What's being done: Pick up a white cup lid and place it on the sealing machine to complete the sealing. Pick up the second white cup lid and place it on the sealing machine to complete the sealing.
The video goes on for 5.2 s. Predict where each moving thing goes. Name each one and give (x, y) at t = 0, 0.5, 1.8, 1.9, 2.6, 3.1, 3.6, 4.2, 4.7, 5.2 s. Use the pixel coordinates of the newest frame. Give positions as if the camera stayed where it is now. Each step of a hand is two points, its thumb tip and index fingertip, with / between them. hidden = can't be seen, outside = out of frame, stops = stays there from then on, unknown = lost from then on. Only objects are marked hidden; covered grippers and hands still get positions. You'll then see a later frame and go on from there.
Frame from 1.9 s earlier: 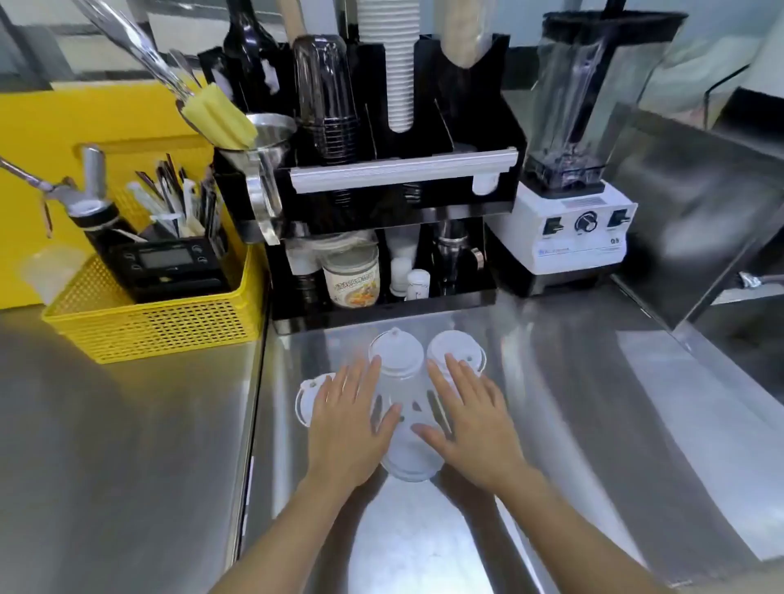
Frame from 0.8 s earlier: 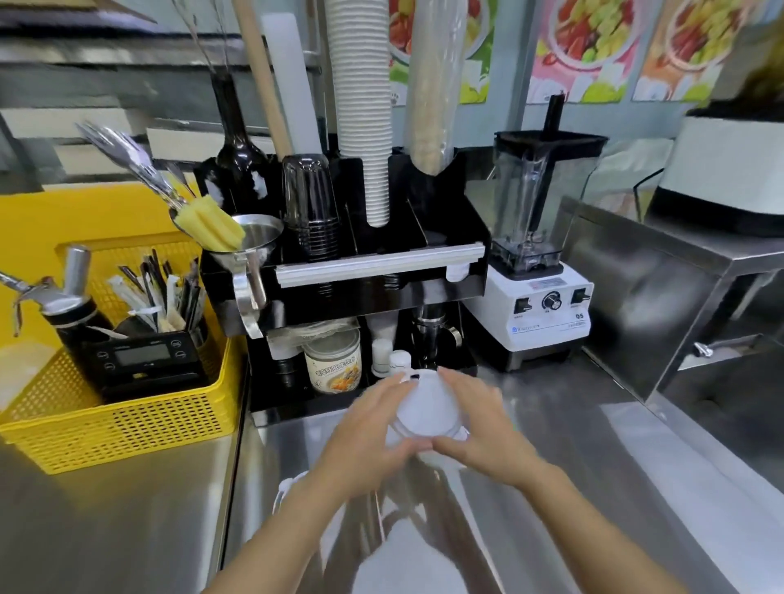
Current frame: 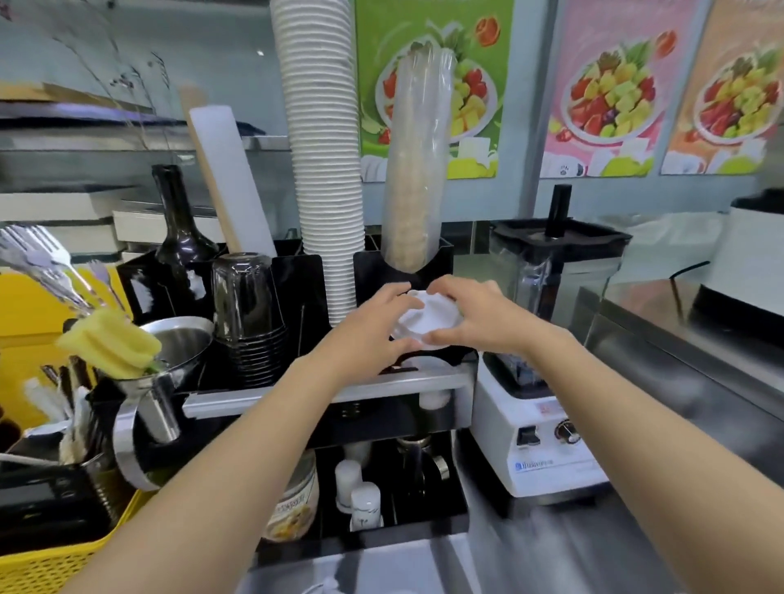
white cup lid: (428, 316) (422, 357) (424, 362) (424, 362) (424, 362) hidden hidden hidden hidden hidden
white cup lid: outside outside outside outside (416, 517) (428, 332) (426, 339) (426, 359) (421, 358) (420, 362)
left hand: (424, 340)/(430, 304) (416, 355)/(433, 356) outside/(397, 557) outside/(388, 577) (411, 554)/(403, 488) (424, 340)/(415, 311) (419, 346)/(410, 327) (402, 354)/(413, 367) (416, 345)/(422, 336) (353, 493)/(347, 436)
right hand: (417, 333)/(423, 294) (428, 356)/(431, 355) outside/(416, 554) outside/(414, 574) (415, 555)/(419, 487) (431, 348)/(435, 302) (424, 349)/(425, 317) (427, 364)/(443, 366) (423, 349)/(424, 321) (363, 507)/(375, 429)

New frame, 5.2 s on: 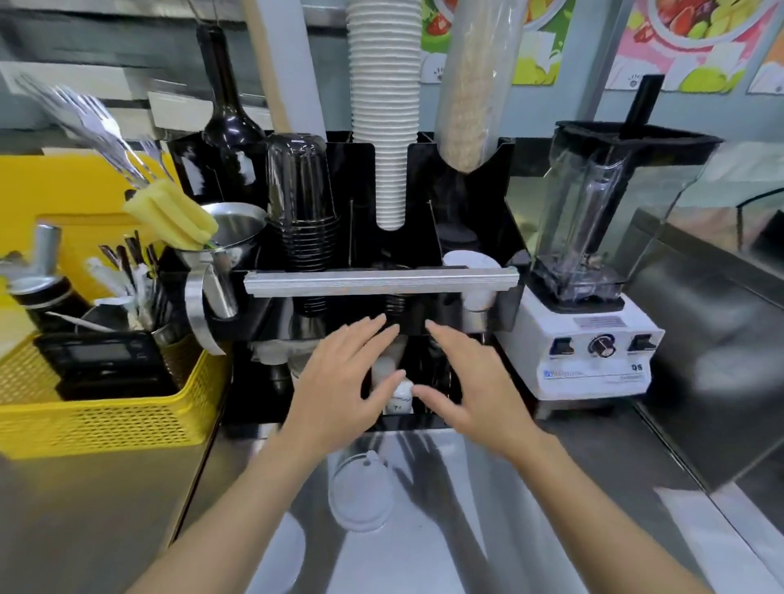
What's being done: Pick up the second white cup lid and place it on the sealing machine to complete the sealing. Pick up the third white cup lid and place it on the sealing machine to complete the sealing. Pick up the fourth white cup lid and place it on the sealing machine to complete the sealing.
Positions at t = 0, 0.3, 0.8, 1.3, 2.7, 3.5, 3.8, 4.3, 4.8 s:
white cup lid: (361, 491) (361, 491) (368, 480) (438, 315) (473, 260) stops
white cup lid: (279, 555) (279, 555) (279, 555) (279, 555) (279, 555) (279, 555) (279, 555) (265, 562) (362, 391)
left hand: (406, 369)/(397, 324) (372, 482)/(352, 413) (360, 510)/(360, 443) (435, 348)/(424, 278) (467, 263)/(469, 265) (281, 410)/(276, 363) (248, 544)/(229, 477) (261, 576)/(251, 515) (350, 400)/(343, 344)
right hand: (412, 383)/(424, 320) (370, 503)/(380, 422) (367, 511)/(369, 442) (443, 349)/(447, 287) (482, 267)/(485, 275) (338, 399)/(341, 332) (266, 554)/(267, 472) (269, 583)/(268, 508) (365, 421)/(381, 351)

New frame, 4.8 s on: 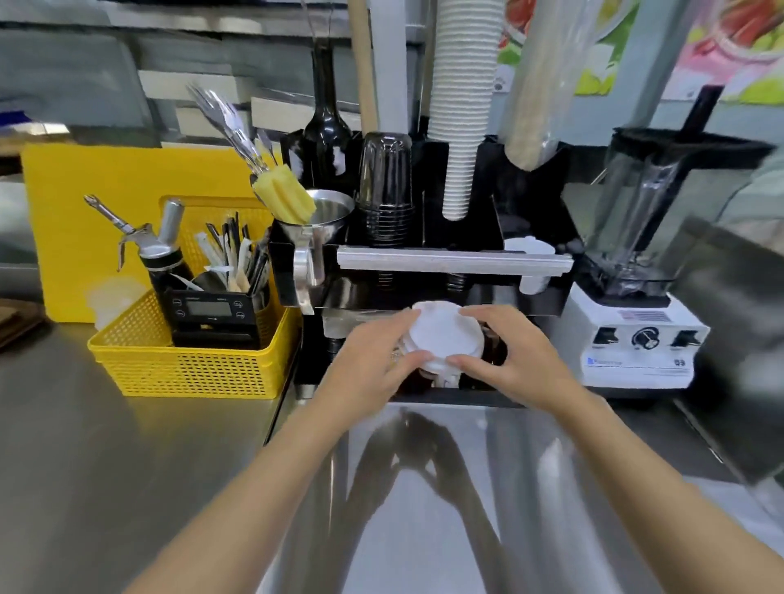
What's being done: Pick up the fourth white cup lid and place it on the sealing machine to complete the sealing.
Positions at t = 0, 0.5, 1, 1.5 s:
white cup lid: (443, 337) (543, 217) (531, 227) (531, 243)
left hand: (429, 347)/(422, 304) (530, 217)/(531, 190) (524, 221)/(524, 207) (526, 236)/(514, 246)
right hand: (444, 361)/(454, 312) (547, 222)/(555, 197) (532, 231)/(536, 220) (528, 247)/(528, 240)

